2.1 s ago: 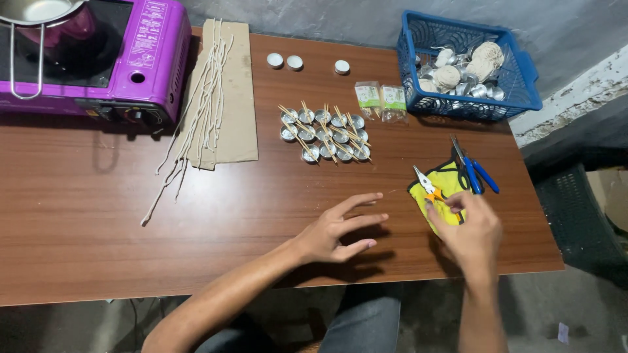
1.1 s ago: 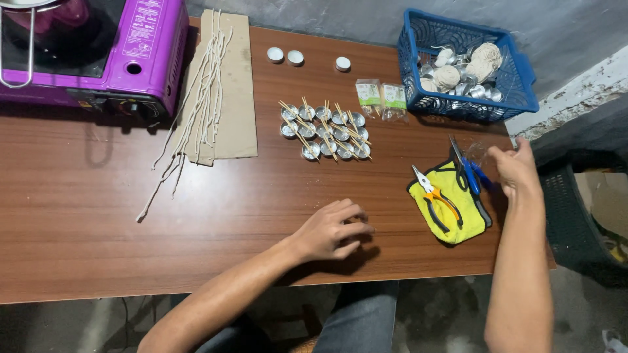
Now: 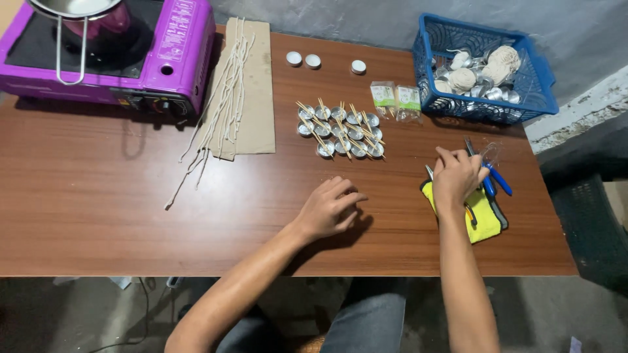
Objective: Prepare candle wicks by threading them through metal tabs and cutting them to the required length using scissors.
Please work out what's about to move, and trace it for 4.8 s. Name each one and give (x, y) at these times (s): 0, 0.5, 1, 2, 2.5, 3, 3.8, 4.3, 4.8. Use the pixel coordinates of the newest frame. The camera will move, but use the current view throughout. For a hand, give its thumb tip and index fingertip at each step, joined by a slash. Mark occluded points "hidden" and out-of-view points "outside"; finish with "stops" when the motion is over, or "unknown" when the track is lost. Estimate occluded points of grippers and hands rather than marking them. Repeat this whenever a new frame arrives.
black-handled scissors: (472, 154) (472, 154) (472, 154) (472, 154) (472, 154) (476, 167) (540, 199) (458, 187) (396, 206)
left hand: (358, 208)/(362, 200) (334, 214)/(336, 203) (301, 205)/(304, 194) (208, 165)/(199, 164) (203, 167)/(202, 166) (205, 172)/(206, 170) (208, 168)/(208, 163) (203, 169)/(199, 155) (196, 155)/(191, 149)
right hand: (440, 157)/(440, 153) (439, 158)/(436, 152) (446, 162)/(441, 156) (494, 199)/(491, 196) (478, 181)/(488, 183) (481, 187)/(493, 186) (545, 206)/(570, 200) (450, 217)/(443, 198) (381, 220)/(384, 220)

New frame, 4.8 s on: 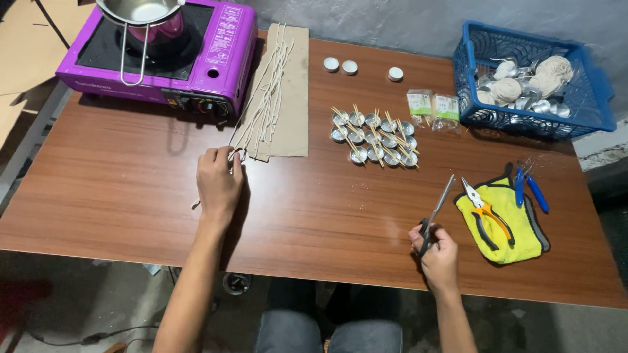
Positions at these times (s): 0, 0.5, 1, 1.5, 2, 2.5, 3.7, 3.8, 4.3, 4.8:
black-handled scissors: (432, 220) (429, 224) (429, 230) (424, 230) (419, 222) (376, 233) (369, 230) stops
short white wick piece: hidden hidden hidden (260, 133) (336, 153) (360, 184) (367, 195) stops
left hand: (235, 156)/(231, 150) (240, 162)/(236, 160) (270, 137)/(260, 137) (261, 135)/(261, 133) (327, 160)/(330, 161) (348, 185)/(347, 189) (356, 195)/(348, 201) (355, 195)/(347, 202) (355, 197)/(354, 199) (354, 197)/(354, 198)
right hand: (412, 232)/(416, 233) (409, 238)/(417, 237) (408, 240)/(415, 241) (404, 241)/(416, 243) (400, 237)/(404, 233) (366, 248)/(370, 262) (359, 245)/(369, 259) stops

